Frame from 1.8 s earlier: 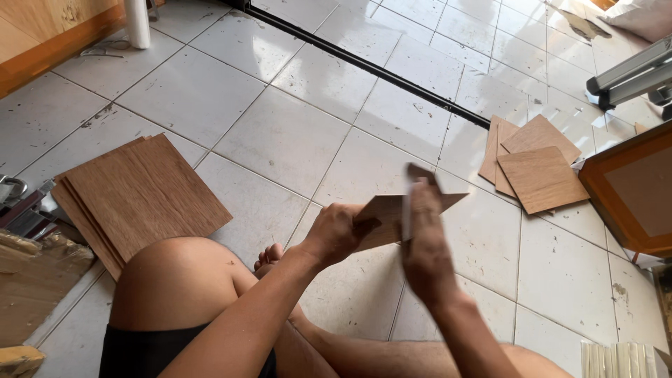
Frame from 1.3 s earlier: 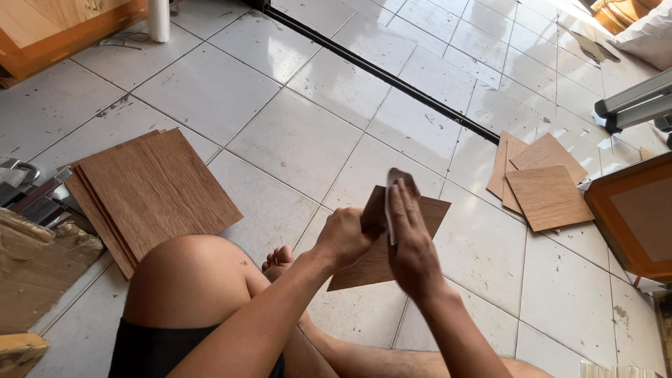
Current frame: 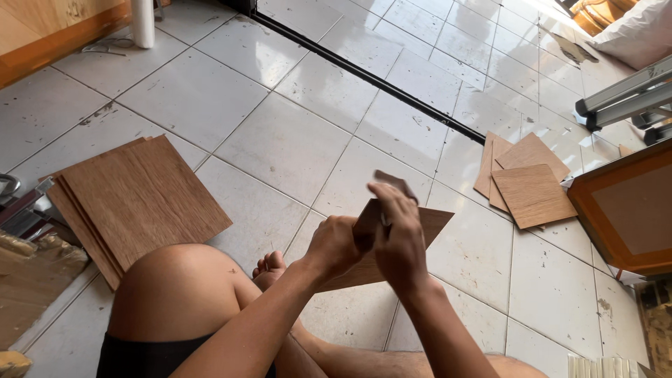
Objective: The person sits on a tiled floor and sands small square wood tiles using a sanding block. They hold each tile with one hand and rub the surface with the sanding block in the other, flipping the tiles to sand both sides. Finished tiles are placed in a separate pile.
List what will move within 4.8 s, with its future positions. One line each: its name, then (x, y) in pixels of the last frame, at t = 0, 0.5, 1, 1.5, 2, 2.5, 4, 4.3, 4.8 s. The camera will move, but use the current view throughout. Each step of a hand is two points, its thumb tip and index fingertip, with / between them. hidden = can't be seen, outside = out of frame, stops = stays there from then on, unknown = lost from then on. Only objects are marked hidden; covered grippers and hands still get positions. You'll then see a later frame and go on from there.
square wood tile: (373, 254) (383, 249) (389, 247) (396, 253) (382, 265) (381, 264) (387, 279) (375, 260) (376, 262)
folded sandpaper: (392, 195) (395, 204) (429, 206) (425, 210) (404, 213) (417, 232) (464, 272) (431, 261) (429, 260)
left hand: (366, 241)/(359, 252) (374, 239)/(363, 251) (376, 244)/(368, 256) (380, 256)/(373, 259) (374, 256)/(370, 259) (369, 253)/(360, 251) (378, 267)/(367, 263) (361, 248)/(344, 246) (359, 251)/(342, 249)
right hand: (384, 226)/(370, 189) (402, 242)/(394, 200) (422, 245)/(428, 202) (430, 238)/(427, 207) (405, 245)/(402, 206) (415, 259)/(422, 225) (471, 292)/(464, 270) (427, 282)/(426, 271) (422, 282)/(426, 267)

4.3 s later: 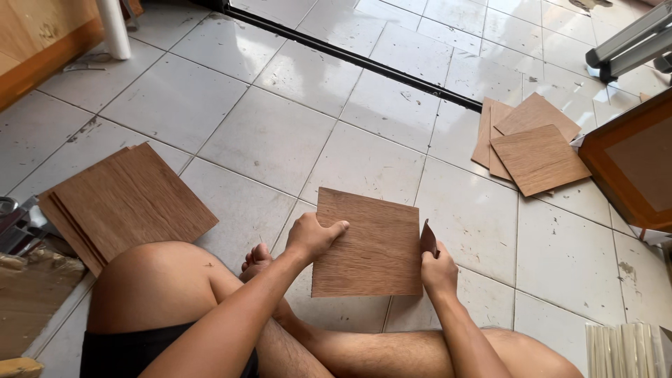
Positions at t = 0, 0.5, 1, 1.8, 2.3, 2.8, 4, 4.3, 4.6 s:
square wood tile: (368, 244) (368, 246) (369, 246) (369, 246) (369, 246) (368, 246) (364, 264) (364, 267) (372, 256)
folded sandpaper: (428, 239) (426, 238) (426, 238) (427, 238) (427, 238) (427, 237) (422, 250) (421, 253) (426, 245)
left hand: (346, 233)/(332, 232) (344, 236)/(329, 236) (345, 236)/(331, 235) (346, 236)/(331, 235) (346, 236)/(331, 234) (345, 236)/(331, 235) (342, 251)/(332, 257) (342, 254)/(331, 258) (352, 244)/(334, 259)
right hand: (425, 261)/(425, 250) (419, 262)/(425, 246) (420, 262)/(427, 247) (419, 262)/(426, 248) (419, 262)/(426, 248) (419, 262)/(426, 250) (416, 270)/(421, 255) (414, 272)/(422, 257) (416, 263)/(427, 248)

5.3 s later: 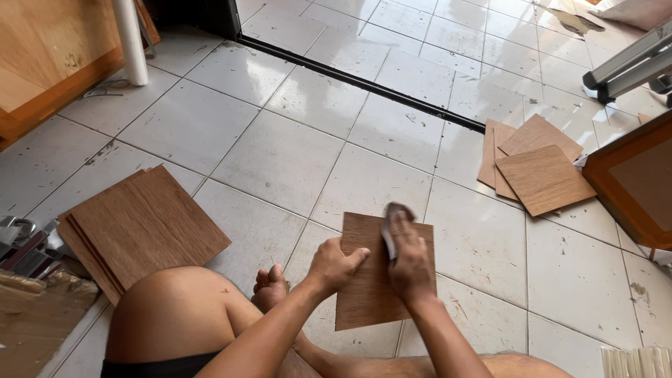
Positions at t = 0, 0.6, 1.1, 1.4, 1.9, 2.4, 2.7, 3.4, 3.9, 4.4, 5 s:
square wood tile: (382, 270) (386, 270) (384, 267) (379, 264) (379, 258) (382, 260) (382, 265) (428, 264) (373, 276) (373, 280) (376, 283)
folded sandpaper: (396, 226) (370, 213) (359, 209) (387, 207) (362, 206) (401, 203) (383, 211) (473, 189) (368, 198) (366, 203) (367, 212)
left hand: (369, 255)/(361, 257) (368, 259)/(367, 262) (362, 257)/(360, 263) (366, 255)/(360, 263) (355, 251)/(349, 261) (364, 256)/(358, 261) (369, 257)/(362, 263) (337, 232)/(401, 255) (369, 252)/(365, 247) (365, 253)/(364, 252) (370, 255)/(369, 254)
right hand: (402, 256)/(391, 217) (374, 250)/(362, 209) (370, 246)/(346, 209) (387, 239)/(378, 203) (382, 248)/(357, 200) (412, 234)/(399, 200) (392, 239)/(377, 208) (475, 199)/(484, 187) (393, 235)/(372, 194) (375, 226)/(365, 201) (387, 223)/(363, 210)

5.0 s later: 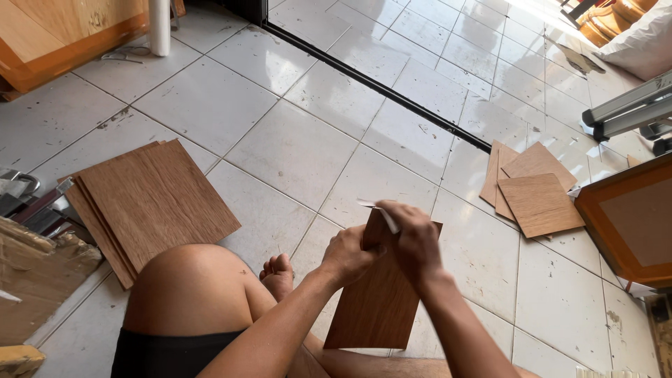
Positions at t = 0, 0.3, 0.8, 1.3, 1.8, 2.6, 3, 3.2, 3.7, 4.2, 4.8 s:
square wood tile: (382, 283) (380, 282) (376, 280) (376, 283) (375, 282) (377, 282) (380, 283) (378, 243) (322, 203) (332, 214) (330, 216)
folded sandpaper: (382, 213) (390, 201) (405, 210) (373, 217) (415, 221) (412, 212) (379, 205) (437, 187) (377, 248) (371, 269) (374, 270)
left hand: (380, 255)/(378, 255) (377, 255)/(377, 254) (374, 251)/(372, 249) (365, 254)/(369, 251) (375, 251)/(371, 249) (377, 254)/(376, 252) (374, 257)/(373, 254) (373, 227)/(366, 232) (365, 233)/(346, 235) (344, 242)/(352, 252) (338, 243)/(348, 252)
right hand: (400, 226)/(379, 211) (385, 248)/(387, 200) (408, 247)/(403, 207) (383, 250)/(369, 213) (415, 250)/(418, 219) (408, 244)/(403, 208) (386, 238)/(367, 202) (439, 215)/(428, 186) (378, 278)/(363, 242) (374, 309)/(366, 267) (376, 296)/(371, 265)

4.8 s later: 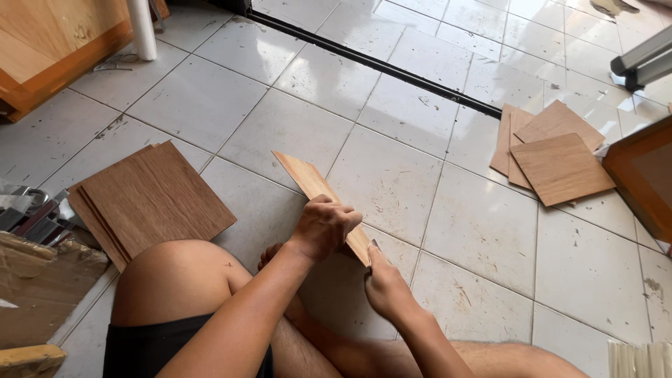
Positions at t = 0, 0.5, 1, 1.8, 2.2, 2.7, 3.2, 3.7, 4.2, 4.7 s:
square wood tile: (321, 202) (322, 202) (322, 200) (396, 224) (382, 212) (373, 234) (366, 221) (374, 221) (371, 228) (367, 227)
folded sandpaper: (375, 253) (373, 254) (364, 243) (424, 167) (348, 168) (379, 175) (367, 172) (345, 170) (370, 171) (372, 187)
left hand: (333, 229)/(342, 236) (338, 229)/(344, 236) (362, 236)/(333, 232) (317, 190)/(391, 191) (352, 186)/(366, 188) (361, 226)/(367, 204) (344, 213)/(357, 198) (345, 212)/(352, 208) (348, 214)/(358, 201) (350, 215)/(354, 202)
right hand: (378, 279)/(372, 248) (376, 287)/(365, 251) (367, 285)/(344, 239) (436, 180)/(429, 159) (341, 209)/(341, 171) (380, 219)/(374, 178) (357, 212)/(360, 169) (356, 205)/(331, 180) (365, 200)/(361, 171) (369, 222)/(362, 183)

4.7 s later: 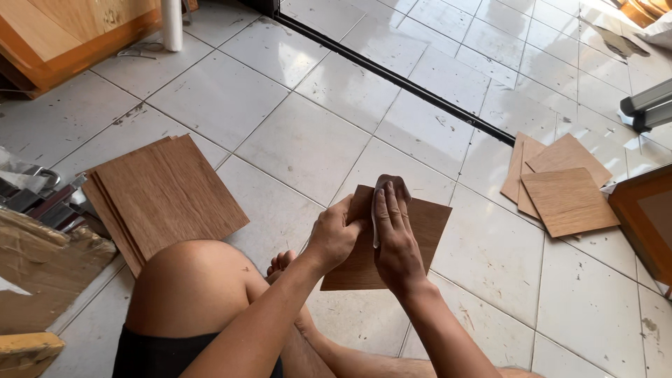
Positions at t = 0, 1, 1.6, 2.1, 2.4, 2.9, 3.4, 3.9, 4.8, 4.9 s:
square wood tile: (382, 242) (380, 239) (381, 246) (388, 255) (393, 237) (388, 226) (395, 226) (388, 231) (405, 250) (385, 250)
folded sandpaper: (388, 202) (446, 198) (402, 205) (410, 206) (386, 197) (398, 185) (429, 187) (422, 190) (403, 177) (460, 194)
left hand: (366, 228)/(370, 215) (365, 230)/(369, 216) (367, 235)/(371, 225) (371, 245)/(376, 236) (363, 233)/(370, 226) (362, 222)/(368, 219) (366, 222)/(372, 211) (360, 233)/(368, 224) (384, 229)/(388, 222) (379, 233)/(386, 225)
right hand: (382, 236)/(380, 197) (436, 226)/(443, 190) (397, 240)/(389, 199) (406, 240)/(402, 201) (377, 234)/(370, 196) (406, 210)/(386, 185) (433, 223)/(418, 183) (419, 220)/(410, 182) (392, 210)/(399, 178) (450, 205)/(454, 183)

